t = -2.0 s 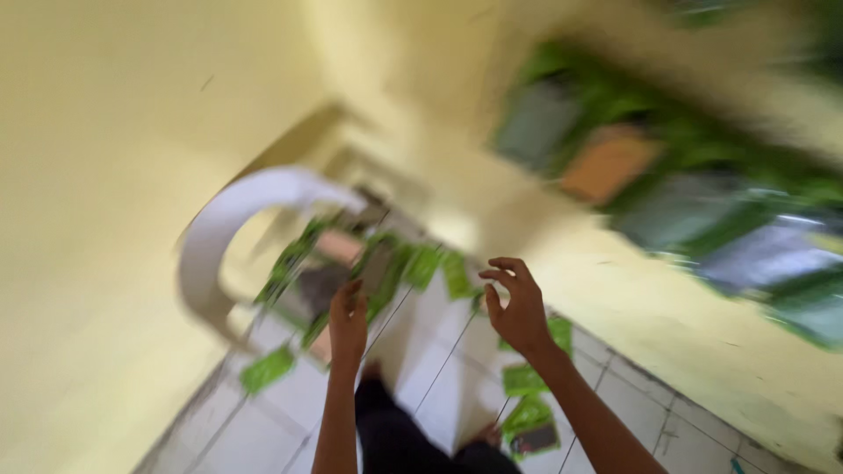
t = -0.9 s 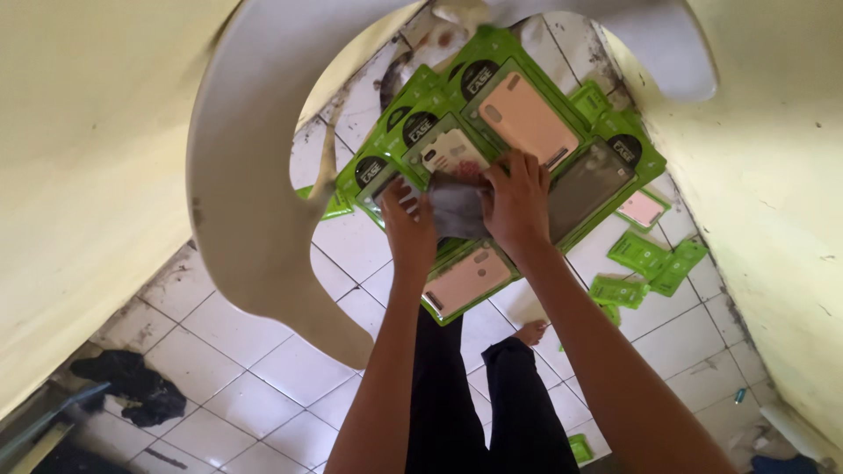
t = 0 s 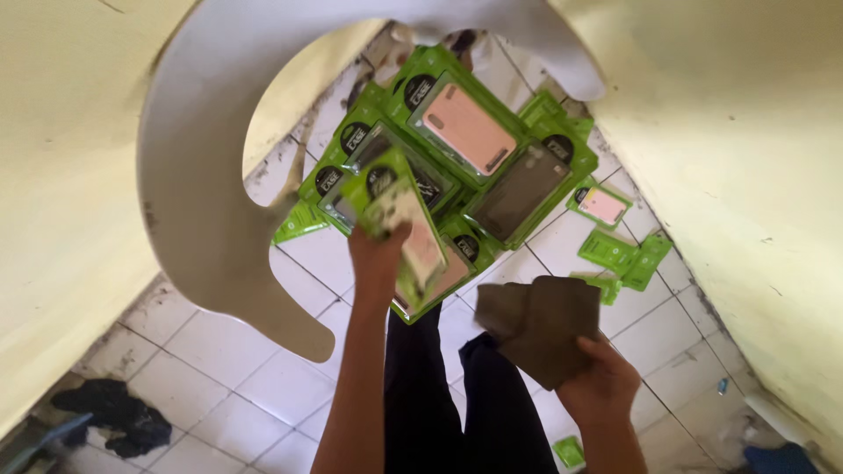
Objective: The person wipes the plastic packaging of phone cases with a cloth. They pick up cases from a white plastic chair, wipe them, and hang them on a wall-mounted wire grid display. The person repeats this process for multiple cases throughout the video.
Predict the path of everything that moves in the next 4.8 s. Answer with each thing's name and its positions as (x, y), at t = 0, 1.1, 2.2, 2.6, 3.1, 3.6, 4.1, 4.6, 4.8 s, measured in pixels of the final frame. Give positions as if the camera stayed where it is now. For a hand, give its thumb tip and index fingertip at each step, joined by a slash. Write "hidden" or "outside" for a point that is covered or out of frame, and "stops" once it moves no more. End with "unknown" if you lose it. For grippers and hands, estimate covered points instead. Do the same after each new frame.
dark grey-brown cloth: (543, 325) outside hidden hidden outside (431, 236) (441, 239) stops
packaged white case with pink floral print: (398, 224) outside outside outside outside (385, 358) (415, 337) outside outside
left hand: (407, 225)/(392, 214) outside outside outside outside (360, 350)/(369, 331) (400, 323)/(400, 303) (793, 458)/(809, 409) outside
right hand: (585, 341)/(569, 311) outside outside outside outside/(662, 442) (441, 222)/(450, 205) (520, 256)/(524, 239) outside outside

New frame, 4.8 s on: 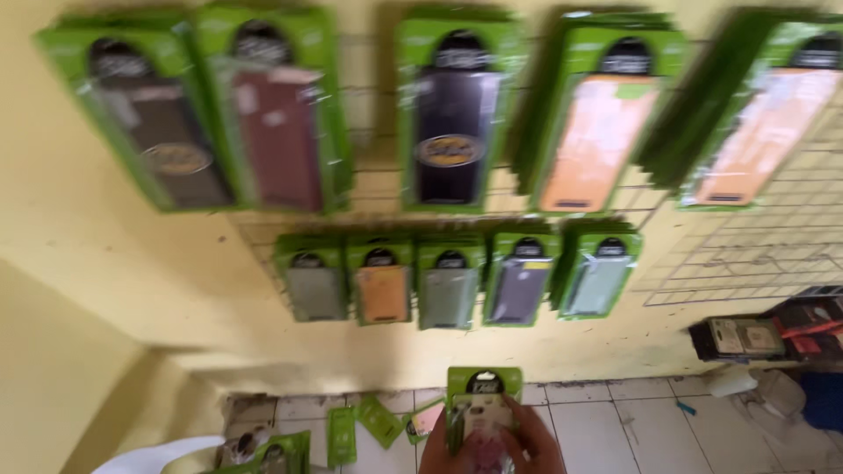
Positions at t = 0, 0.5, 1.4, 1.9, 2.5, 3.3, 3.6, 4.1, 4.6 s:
packaged white case with pink floral print: (483, 427) (653, 235) outside outside outside hidden hidden hidden hidden
left hand: (477, 429)/(467, 395) (592, 248)/(578, 212) outside outside (619, 169)/(615, 82) outside outside outside outside
right hand: (504, 429)/(506, 388) (658, 249)/(671, 204) outside outside (637, 158)/(673, 92) outside outside outside outside

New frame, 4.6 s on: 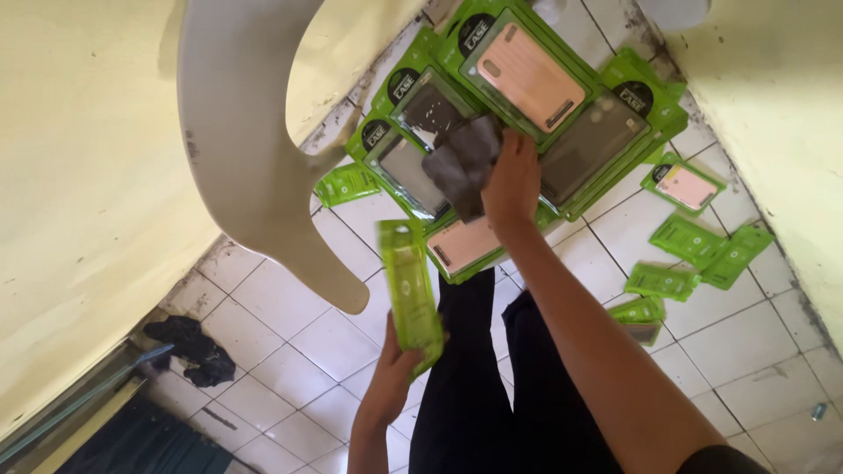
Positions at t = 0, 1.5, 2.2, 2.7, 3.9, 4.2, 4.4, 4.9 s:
dark grey-brown cloth: (464, 165) hidden hidden hidden (699, 383) (490, 216) (445, 170) (474, 153)
packaged pink case with fingerprint hole: (411, 296) hidden hidden hidden (479, 431) (458, 362) (422, 353) (606, 360)

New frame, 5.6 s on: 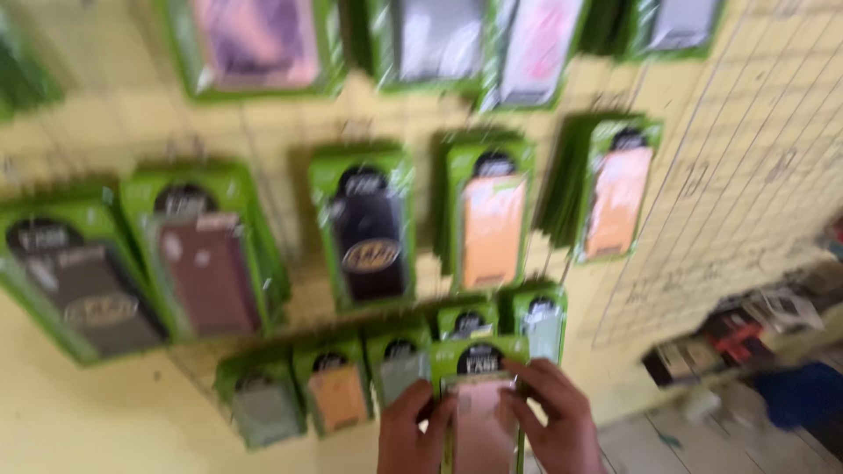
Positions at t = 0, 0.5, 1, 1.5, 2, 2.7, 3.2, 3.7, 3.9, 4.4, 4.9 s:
packaged pink case with fingerprint hole: (482, 415) (566, 40) (534, 14) outside hidden hidden hidden hidden hidden hidden hidden
left hand: (454, 398)/(446, 392) (557, 45)/outside (523, 19)/outside (509, 72)/outside (252, 443)/(235, 419) outside outside outside outside outside outside
right hand: (508, 405)/(509, 367) outside outside (552, 29)/outside (377, 348)/(353, 326) outside outside outside outside outside outside

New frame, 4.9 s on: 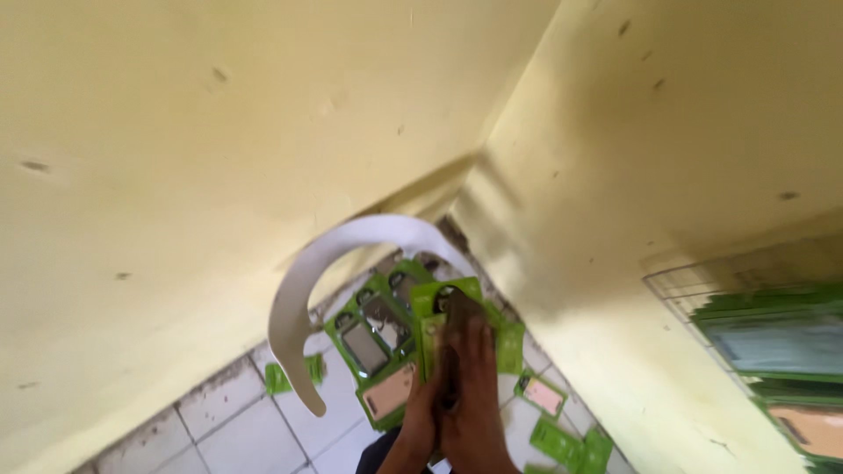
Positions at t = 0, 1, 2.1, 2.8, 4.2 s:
dark grey-brown cloth: (460, 327) (603, 354) outside (465, 375) hidden
packaged plain pink case: (441, 336) (499, 384) (427, 334) (352, 356) outside
left hand: (427, 371)/(434, 348) (455, 372)/(462, 339) (401, 355)/(430, 307) (334, 360)/(334, 341) outside
right hand: (436, 385)/(459, 332) (601, 336)/(556, 325) outside/(438, 431) (484, 363)/(475, 364) outside

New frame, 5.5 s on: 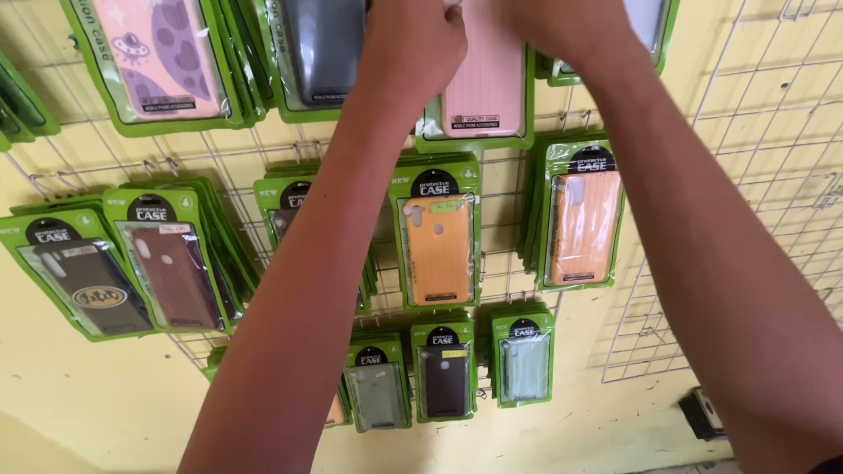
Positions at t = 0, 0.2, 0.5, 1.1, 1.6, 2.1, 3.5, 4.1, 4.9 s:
packaged plain pink case: (479, 59) (479, 65) (465, 68) hidden hidden hidden hidden hidden hidden
left hand: (453, 13)/(444, 14) (450, 37)/outside (441, 106)/(423, 29) outside outside outside outside outside outside
right hand: (507, 3)/(507, 6) (506, 10)/(507, 18) (494, 91)/(501, 37) (272, 453)/(259, 429) outside outside outside outside outside

